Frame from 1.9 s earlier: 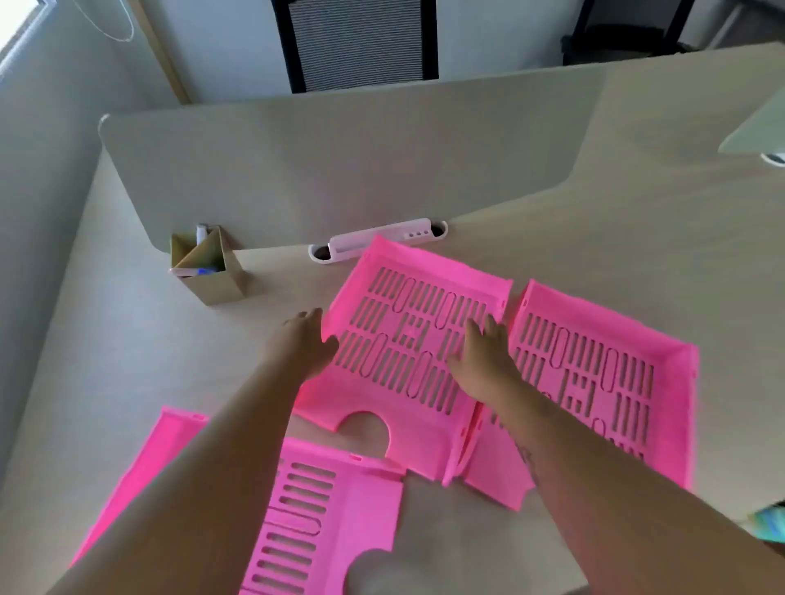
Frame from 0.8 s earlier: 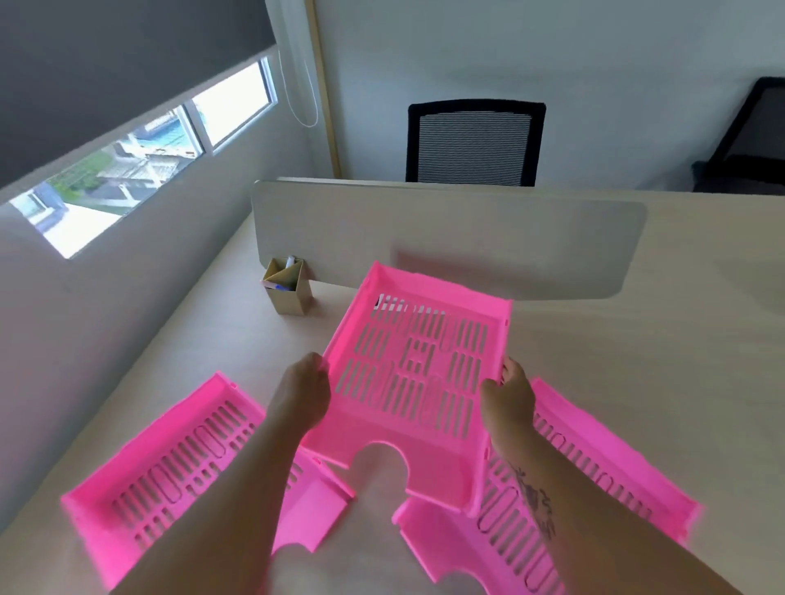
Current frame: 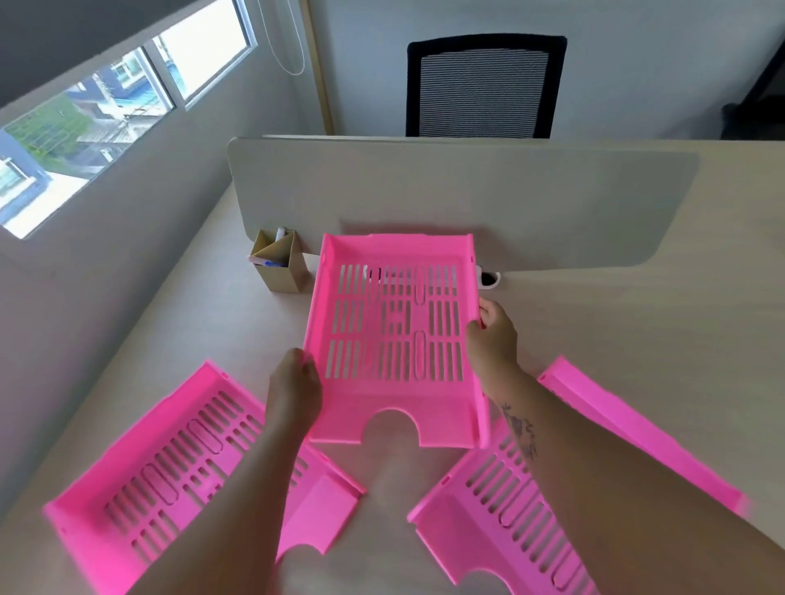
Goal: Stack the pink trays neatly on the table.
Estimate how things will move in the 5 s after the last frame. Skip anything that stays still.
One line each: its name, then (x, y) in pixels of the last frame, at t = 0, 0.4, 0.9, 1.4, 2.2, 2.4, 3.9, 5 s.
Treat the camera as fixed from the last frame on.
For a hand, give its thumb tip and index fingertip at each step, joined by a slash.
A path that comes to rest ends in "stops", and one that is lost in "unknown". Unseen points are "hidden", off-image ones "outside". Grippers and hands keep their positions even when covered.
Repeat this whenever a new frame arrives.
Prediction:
pink plastic tray: (396, 329) (387, 321) (424, 384) (415, 478) stops
pink plastic tray: (558, 497) (558, 497) (558, 497) (558, 497) (649, 448) (532, 393) (425, 436) (425, 436)
pink plastic tray: (196, 491) (196, 491) (196, 491) (196, 491) (196, 491) (196, 491) (196, 491) (154, 447)
left hand: (303, 356)/(310, 369) (304, 353)/(310, 364) (335, 411)/(342, 424) (478, 399)/(471, 386) (555, 405)/(560, 357) (433, 373)/(446, 373) (302, 351)/(292, 349) (28, 495)/(25, 513)
right hand: (479, 326)/(476, 299) (473, 323)/(470, 299) (508, 388)/(510, 364) (623, 410)/(628, 394) outside (656, 398)/(641, 394) (440, 333)/(455, 308) (258, 375)/(252, 376)

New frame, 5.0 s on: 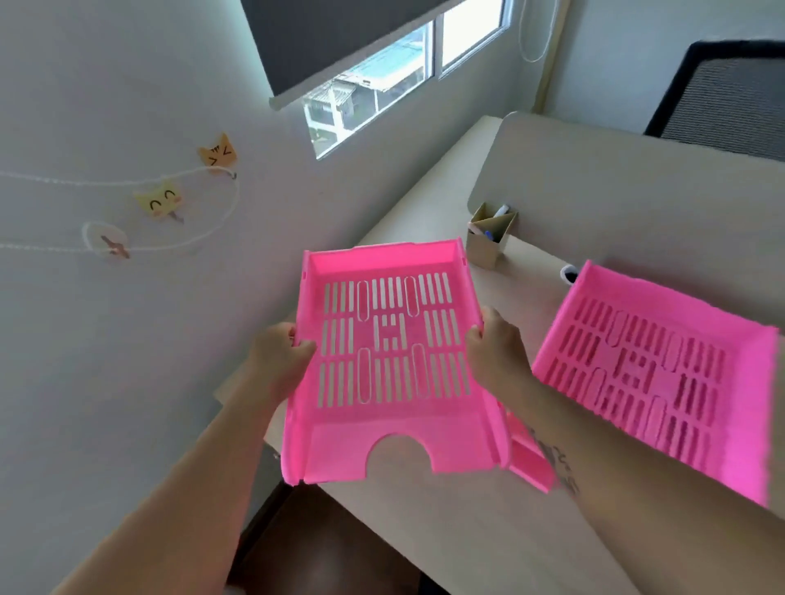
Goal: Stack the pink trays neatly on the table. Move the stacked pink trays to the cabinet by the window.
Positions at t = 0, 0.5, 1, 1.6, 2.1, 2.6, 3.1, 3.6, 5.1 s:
pink plastic tray: (535, 466) (535, 466) (535, 466) (535, 466) (535, 466) (604, 479) (600, 480) (437, 482) outside
pink plastic tray: (633, 380) (633, 380) (633, 380) (633, 380) (619, 449) (606, 450) (603, 431) (410, 412) outside
pink plastic tray: (390, 350) (632, 345) (671, 367) (669, 361) (677, 359) (666, 359) (650, 338) (412, 351) hidden
left hand: (305, 344)/(304, 355) (531, 287)/(539, 301) (583, 300)/(575, 294) (591, 307)/(596, 331) (559, 373)/(568, 367) (553, 397)/(550, 394) (541, 395)/(538, 393) (299, 510)/(313, 495) unknown
right hand: (484, 327)/(475, 326) outside/(780, 374) outside outside outside/(748, 445) (727, 484)/(712, 480) (751, 460)/(718, 449) (595, 419)/(546, 404) unknown

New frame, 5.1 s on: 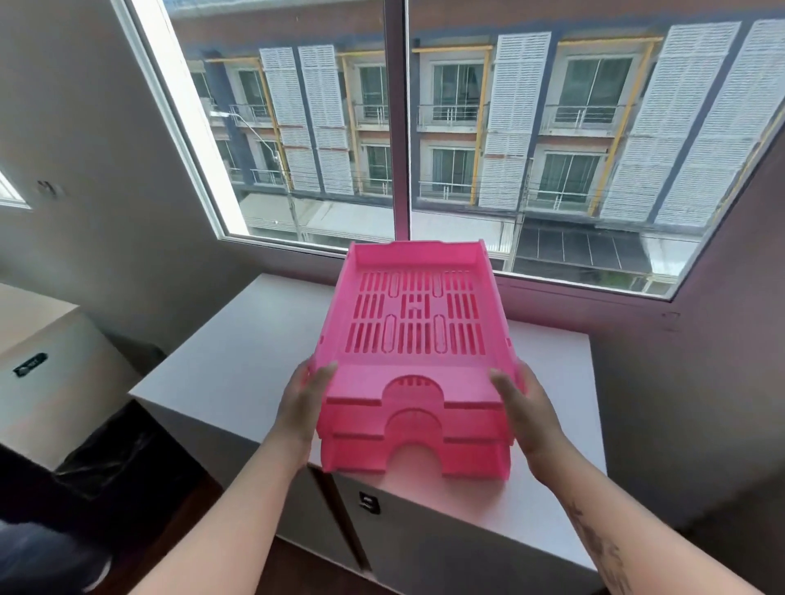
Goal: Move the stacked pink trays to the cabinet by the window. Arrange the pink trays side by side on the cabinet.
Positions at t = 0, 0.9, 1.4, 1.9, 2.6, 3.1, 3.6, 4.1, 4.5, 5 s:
pink plastic tray: (415, 436) (364, 352) stops
pink plastic tray: (413, 395) (435, 352) (435, 352) (435, 352) (422, 352) (382, 333) (397, 332) (524, 375) (536, 404) (533, 395)
pink plastic tray: (416, 317) (259, 298) (242, 326) stops
left hand: (344, 361)/(349, 354) (143, 324)/(155, 312) (151, 345)/(160, 332) (168, 307)/(163, 294) (339, 345)/(348, 341) (304, 311)/(313, 313) (324, 304)/(317, 309) (446, 337)/(447, 340) (455, 373)/(458, 361) (409, 365)/(411, 348)
right hand: (485, 365)/(486, 349) (309, 310)/(316, 282) (269, 338)/(271, 319) (282, 305)/(298, 289) (488, 362)/(490, 342) (434, 353)/(444, 328) (455, 349)/(459, 333) (625, 421)/(621, 394) (636, 450)/(637, 415) (528, 405)/(541, 379)

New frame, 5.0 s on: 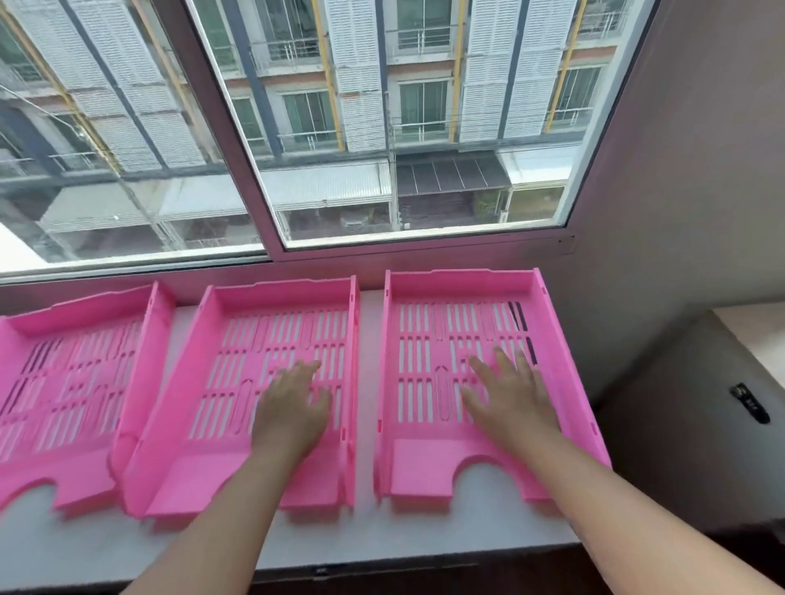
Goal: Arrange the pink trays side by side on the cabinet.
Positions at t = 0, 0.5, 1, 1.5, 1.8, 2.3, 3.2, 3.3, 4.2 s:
pink plastic tray: (264, 386) (272, 371) (273, 368) (277, 369) (277, 369) (277, 369) (277, 369) (277, 369) (263, 371)
pink plastic tray: (466, 371) (441, 354) (441, 354) (443, 354) (442, 354) (444, 352) (444, 352) (444, 352) (434, 354)
pink plastic tray: (61, 395) (61, 395) (61, 395) (61, 395) (61, 395) (61, 395) (88, 393) (102, 388) (93, 386)
left hand: (322, 386)/(319, 362) (333, 381)/(337, 344) (332, 362)/(335, 332) (371, 397)/(347, 355) (363, 397)/(342, 358) (286, 375)/(266, 345) (133, 429)/(145, 395) (151, 439)/(156, 396) (136, 451)/(134, 411)
right hand: (465, 385)/(469, 349) (429, 371)/(437, 334) (425, 356)/(431, 325) (529, 373)/(541, 327) (543, 370)/(546, 322) (425, 367)/(438, 329) (226, 445)/(258, 402) (227, 447)/(258, 402) (334, 420)/(347, 372)

